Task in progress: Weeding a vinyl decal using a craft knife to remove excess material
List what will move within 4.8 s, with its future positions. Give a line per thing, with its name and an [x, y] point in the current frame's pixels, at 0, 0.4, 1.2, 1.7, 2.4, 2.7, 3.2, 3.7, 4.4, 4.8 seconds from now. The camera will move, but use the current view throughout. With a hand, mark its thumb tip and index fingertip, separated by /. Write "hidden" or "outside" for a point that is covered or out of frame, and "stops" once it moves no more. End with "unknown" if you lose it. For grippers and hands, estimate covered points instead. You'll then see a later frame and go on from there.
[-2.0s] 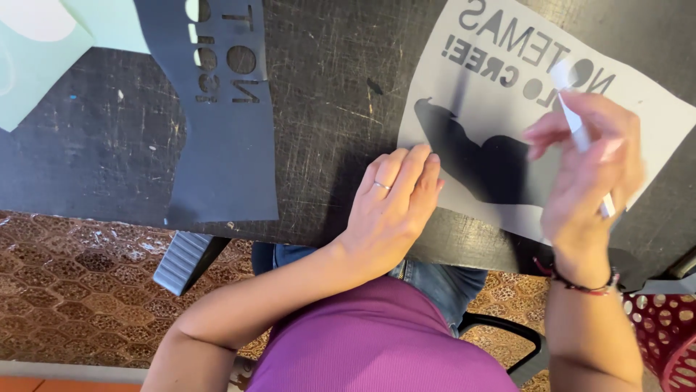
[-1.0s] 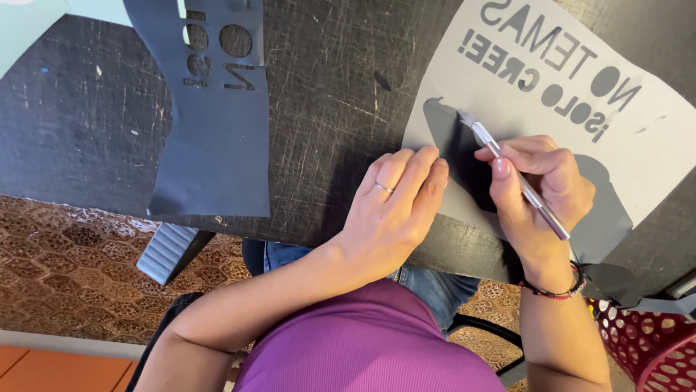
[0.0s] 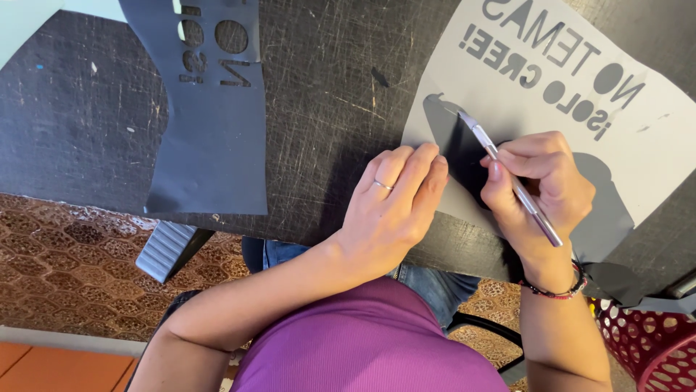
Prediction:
silver craft knife: [510, 179] [516, 183] [565, 146] [570, 52] [577, 84] [572, 74] [573, 64] stops
small black vinyl sliver: [449, 107] [456, 110] [465, 110] [461, 111] [456, 112] [453, 112] [451, 113] [455, 113] [465, 116] [465, 117]
left hand: [435, 173]/[441, 162] [435, 174]/[441, 162] [461, 175]/[454, 143] [471, 183]/[458, 140] [468, 181]/[465, 143] [468, 181]/[462, 144] [472, 182]/[462, 143] [467, 183]/[453, 152] [461, 173]/[447, 149] [461, 173]/[448, 148]
right hand: [496, 157]/[506, 170] [501, 158]/[516, 172] [544, 130]/[552, 140] [538, 40]/[535, 75] [544, 68]/[530, 95] [536, 64]/[523, 93] [535, 54]/[529, 83] [537, 50]/[529, 78] [533, 52]/[528, 82] [533, 53]/[526, 83]

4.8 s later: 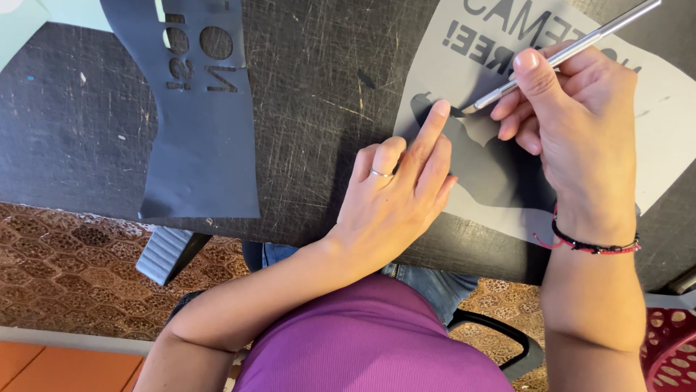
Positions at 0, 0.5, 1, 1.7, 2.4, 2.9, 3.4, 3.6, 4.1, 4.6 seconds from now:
silver craft knife: [560, 57] [584, 56] [579, 59] [606, 69] [567, 65] [557, 75] stops
small black vinyl sliver: [456, 112] [450, 109] [450, 109] [458, 114] [459, 115] [433, 102] [445, 108] [440, 103] stops
translucent decal backing sheet with lettering: [489, 128] [489, 128] [489, 128] [489, 128] [489, 128] [488, 139] [482, 139] [482, 139] [482, 139] [470, 142]
left hand: [454, 169]/[439, 144] [443, 164]/[436, 152] [428, 161]/[430, 159] [457, 169]/[442, 145] [448, 163]/[443, 147] [452, 163]/[443, 140] [445, 167]/[432, 141] [401, 164]/[407, 147] [407, 158]/[412, 143] [400, 159]/[408, 149]
right hand: [523, 45]/[518, 76] [561, 35]/[543, 69] [544, 44]/[527, 77] [611, 37]/[578, 79] [536, 46]/[516, 87] [527, 56]/[509, 91] [522, 56]/[512, 88] [524, 56]/[511, 88] [525, 55]/[511, 88] [524, 52]/[505, 90]

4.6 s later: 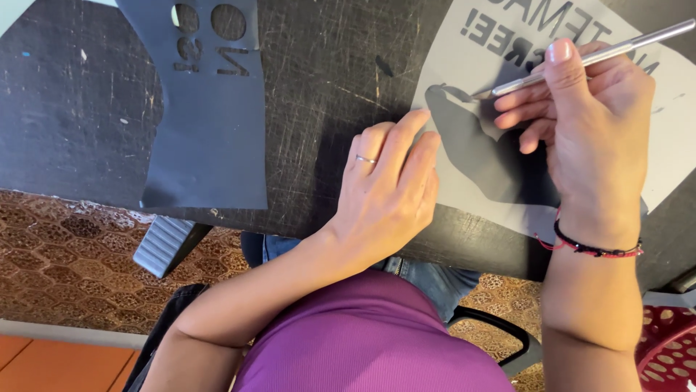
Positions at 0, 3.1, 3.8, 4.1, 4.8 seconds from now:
silver craft knife: [587, 60] [605, 124] [598, 103] [600, 108] [620, 114]
small black vinyl sliver: [459, 95] [553, 126] [483, 103] [476, 98] [500, 120]
translucent decal backing sheet with lettering: [495, 133] [453, 100] [509, 105] [568, 123] [568, 123]
left hand: [423, 149]/[431, 139] [424, 186]/[444, 155] [484, 179]/[476, 141] [485, 175]/[483, 141] [488, 132]/[467, 114]
right hand: [556, 40]/[532, 80] [606, 167]/[605, 151] [583, 78]/[569, 101] [576, 84]/[560, 111] [656, 123]/[618, 116]

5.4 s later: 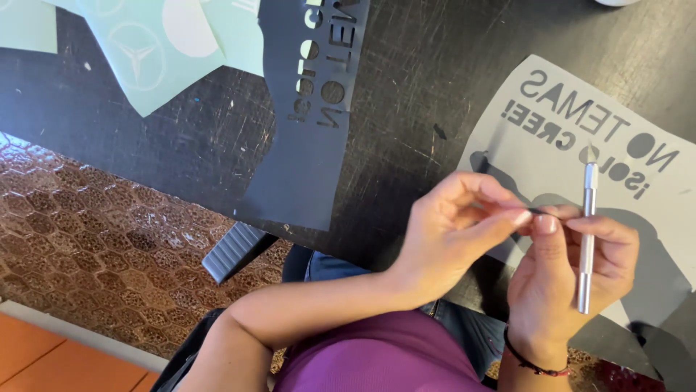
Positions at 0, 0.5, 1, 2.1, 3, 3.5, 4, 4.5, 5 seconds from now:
silver craft knife: [588, 229] [613, 232] [643, 237] [677, 273] outside outside outside outside outside
dark vinyl sheet with cut-out letters: [309, 111] [309, 101] [219, 133] [514, 207] [588, 197] [617, 190] [620, 190] [600, 177] [588, 172]
small black vinyl sliver: [535, 212] [559, 211] [589, 216] [633, 259] hidden hidden outside outside outside
left hand: [521, 222]/[508, 203] [307, 169]/[310, 144] [219, 142]/[239, 127] [540, 294]/[585, 275] [516, 135]/[500, 134] [546, 101]/[513, 95] [541, 117]/[510, 110] [441, 116]/[418, 112] [425, 125]/[404, 122]
right hand: [548, 216]/[579, 229] [572, 221]/[603, 234] [602, 224]/[631, 238] [639, 267]/[669, 275] outside outside outside outside outside

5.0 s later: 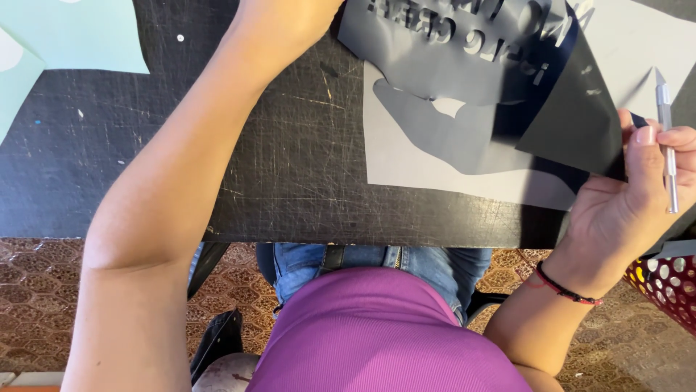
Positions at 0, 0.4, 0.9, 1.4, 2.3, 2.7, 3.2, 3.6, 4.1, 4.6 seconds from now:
silver craft knife: [666, 139] hidden hidden hidden [678, 160] [677, 161] [677, 163] [688, 222] [496, 167] [530, 161]
dark vinyl sheet with cut-out letters: [495, 65] [526, 74] [523, 66] [534, 56] [539, 55] [536, 57] [535, 58] [526, 60] stops
small black vinyl sliver: [638, 120] [658, 118] [680, 117] [678, 114] [673, 108] [670, 107] [667, 108] [672, 131] [443, 179] [448, 171]
left hand: [329, 67]/[305, 71] [325, 70]/[303, 73] [328, 70]/[307, 73] [335, 59]/[313, 61] [409, 29]/[360, 44] [398, 39]/[353, 45] [389, 54]/[353, 46] [383, 39]/[332, 47] [428, 186]/[437, 185] [425, 179]/[432, 187]
right hand: [647, 133]/[662, 141] [681, 136]/[682, 122] [684, 127]/[682, 120] unknown

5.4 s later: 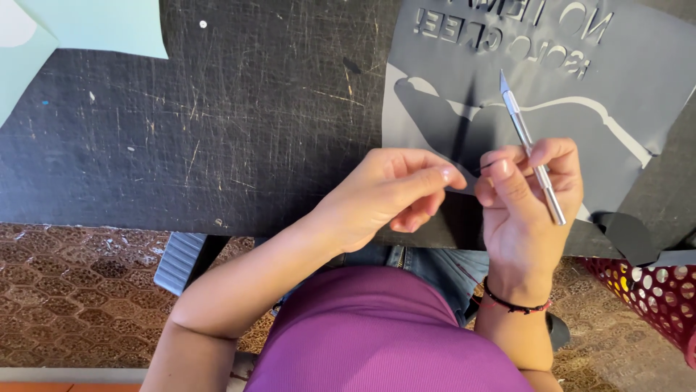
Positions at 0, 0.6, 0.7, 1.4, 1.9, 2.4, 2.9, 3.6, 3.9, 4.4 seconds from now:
silver craft knife: [530, 147] [519, 150] [530, 154] [512, 164] [492, 169] [575, 174] [494, 161] [506, 162] stops
small black vinyl sliver: [485, 168] [474, 164] [473, 164] [469, 166] [449, 157] [426, 148] [448, 157] [459, 166] [465, 171] [474, 178]
left hand: [451, 173]/[462, 189] [462, 183]/[460, 178] [455, 176]/[453, 174] [432, 191]/[444, 171] [462, 178]/[456, 186] [421, 122]/[403, 158] [442, 134]/[430, 168] [465, 168]/[459, 183] [472, 171]/[465, 189] [464, 174]/[461, 197]
right hand: [501, 163]/[534, 162] [489, 162]/[525, 173] [488, 164]/[525, 177] [477, 174]/[508, 174] [460, 188]/[493, 184] [519, 172]/[559, 193] [455, 171]/[491, 180] [473, 178]/[509, 184] [479, 185]/[511, 189] [484, 185]/[514, 194]

